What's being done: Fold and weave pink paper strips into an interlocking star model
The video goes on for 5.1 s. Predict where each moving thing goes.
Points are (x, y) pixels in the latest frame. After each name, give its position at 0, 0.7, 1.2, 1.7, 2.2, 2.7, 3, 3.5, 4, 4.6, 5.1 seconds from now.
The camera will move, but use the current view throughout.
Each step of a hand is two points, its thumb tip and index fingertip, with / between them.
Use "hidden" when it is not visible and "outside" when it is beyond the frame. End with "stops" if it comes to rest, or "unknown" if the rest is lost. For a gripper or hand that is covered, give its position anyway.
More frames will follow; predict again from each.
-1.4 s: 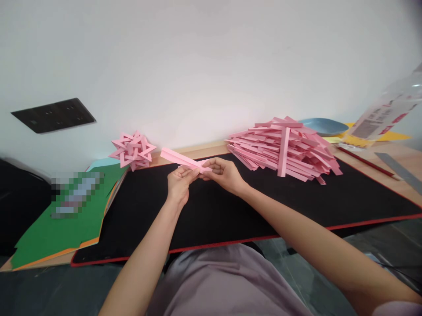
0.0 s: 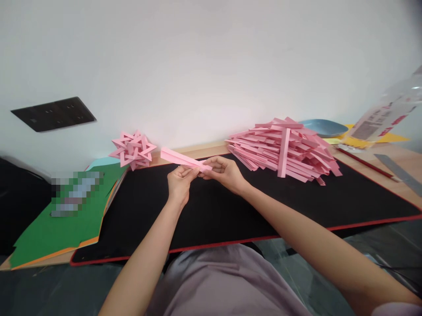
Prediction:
creased pink paper strip: (186, 162) (184, 163) (184, 162) (190, 164) (185, 161) (192, 164) (198, 169) (207, 176) stops
left hand: (201, 169)/(197, 168) (198, 168)/(194, 168) (199, 168)/(194, 167) (204, 171)/(200, 170) (200, 168)/(196, 166) (193, 164)/(187, 160) (197, 166)/(192, 163) (197, 165)/(195, 163) (198, 167)/(197, 166) (198, 166)/(196, 166) (196, 165)/(195, 163)
right hand: (204, 174)/(205, 165) (203, 172)/(208, 173) (203, 171)/(210, 166) (203, 174)/(205, 170) (205, 175)/(202, 168) (206, 176)/(206, 172) (205, 180)/(205, 180) (205, 186)/(207, 184) (202, 185)/(207, 186) (202, 185)/(209, 173) (203, 181)/(204, 172)

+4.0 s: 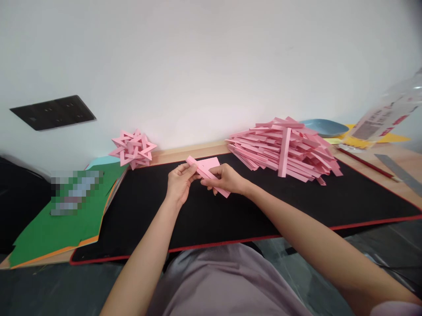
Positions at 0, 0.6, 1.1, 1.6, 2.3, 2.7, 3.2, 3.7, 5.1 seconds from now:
creased pink paper strip: (208, 176) (207, 176) (208, 177) (209, 177) (210, 178) (212, 179) (213, 180) (215, 183) (209, 176)
right hand: (202, 184)/(207, 186) (202, 184)/(210, 172) (203, 180)/(204, 171) (202, 180)/(202, 171) (202, 180)/(203, 174) (200, 183)/(205, 181) (198, 182)/(206, 183) (200, 182)/(209, 183) (204, 185)/(206, 182)

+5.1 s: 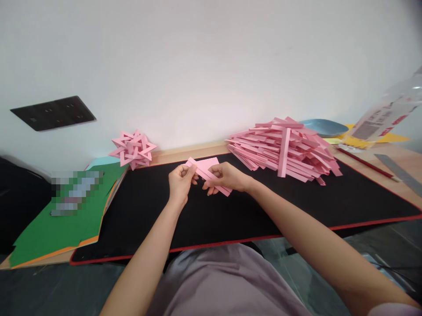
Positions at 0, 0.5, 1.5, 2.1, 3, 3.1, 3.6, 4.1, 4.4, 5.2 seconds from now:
creased pink paper strip: (209, 176) (210, 177) (219, 181) (220, 181) (223, 187) (221, 185) (215, 182) (210, 178) (207, 177) (204, 166)
left hand: (198, 165)/(195, 172) (199, 167)/(196, 173) (210, 178)/(205, 174) (199, 169)/(202, 164) (209, 172)/(205, 185) (207, 170)/(204, 184) (209, 171)/(204, 186) (203, 168)/(200, 182) (200, 167)/(198, 180) (204, 170)/(204, 165)
right hand: (203, 185)/(206, 182) (206, 185)/(204, 185) (208, 182)/(209, 186) (210, 182)/(212, 185) (208, 187)/(206, 188) (208, 185)/(206, 186) (205, 183)/(207, 187) (206, 183)/(207, 185) (209, 187)/(203, 186) (209, 169)/(206, 176)

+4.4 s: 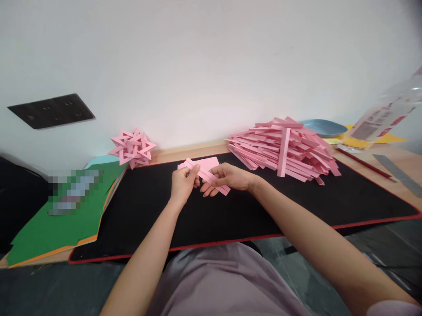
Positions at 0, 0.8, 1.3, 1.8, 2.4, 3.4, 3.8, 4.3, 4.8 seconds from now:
creased pink paper strip: (207, 176) (204, 165) (201, 168) (195, 169) (193, 171) (238, 142) hidden hidden hidden
flat pink paper strip: (204, 164) (204, 164) (204, 164) (204, 164) (204, 164) (204, 164) (204, 164) (199, 166) (207, 146)
left hand: (200, 166)/(198, 179) (204, 169)/(204, 164) (204, 169)/(202, 166) (189, 160)/(189, 162) (192, 165)/(187, 166) (195, 173)/(192, 162) (193, 174)/(193, 164) (190, 174)/(194, 170) (189, 165)/(179, 154)
right hand: (209, 186)/(202, 185) (208, 168)/(205, 175) (206, 171)/(205, 181) (204, 176)/(202, 182) (204, 176)/(202, 183) (243, 143)/(242, 145) (242, 145)/(241, 140) (216, 168)/(214, 169) (226, 151)/(224, 152)

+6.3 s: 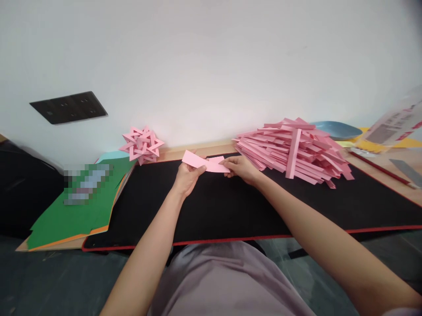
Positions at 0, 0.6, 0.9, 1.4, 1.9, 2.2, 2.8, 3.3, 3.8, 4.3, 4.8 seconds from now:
flat pink paper strip: (206, 164) (203, 166) (206, 170) (212, 171) (213, 170) (214, 172) (213, 167) (214, 167) (213, 170) stops
left hand: (208, 167)/(198, 150) (204, 166)/(196, 155) (209, 168)/(200, 157) (209, 166)/(203, 156) (206, 166)/(207, 158) (208, 166)/(207, 158) (208, 168)/(207, 156) (207, 166)/(208, 156) (207, 165)/(206, 159) (207, 165)/(206, 161) (208, 166)/(206, 163)
right hand: (223, 165)/(219, 166) (217, 167)/(216, 171) (213, 174)/(208, 171) (212, 180)/(206, 169) (213, 183)/(210, 178) (213, 185)/(208, 179) (213, 178)/(211, 178) (213, 178)/(213, 177) (210, 178)/(211, 182) stops

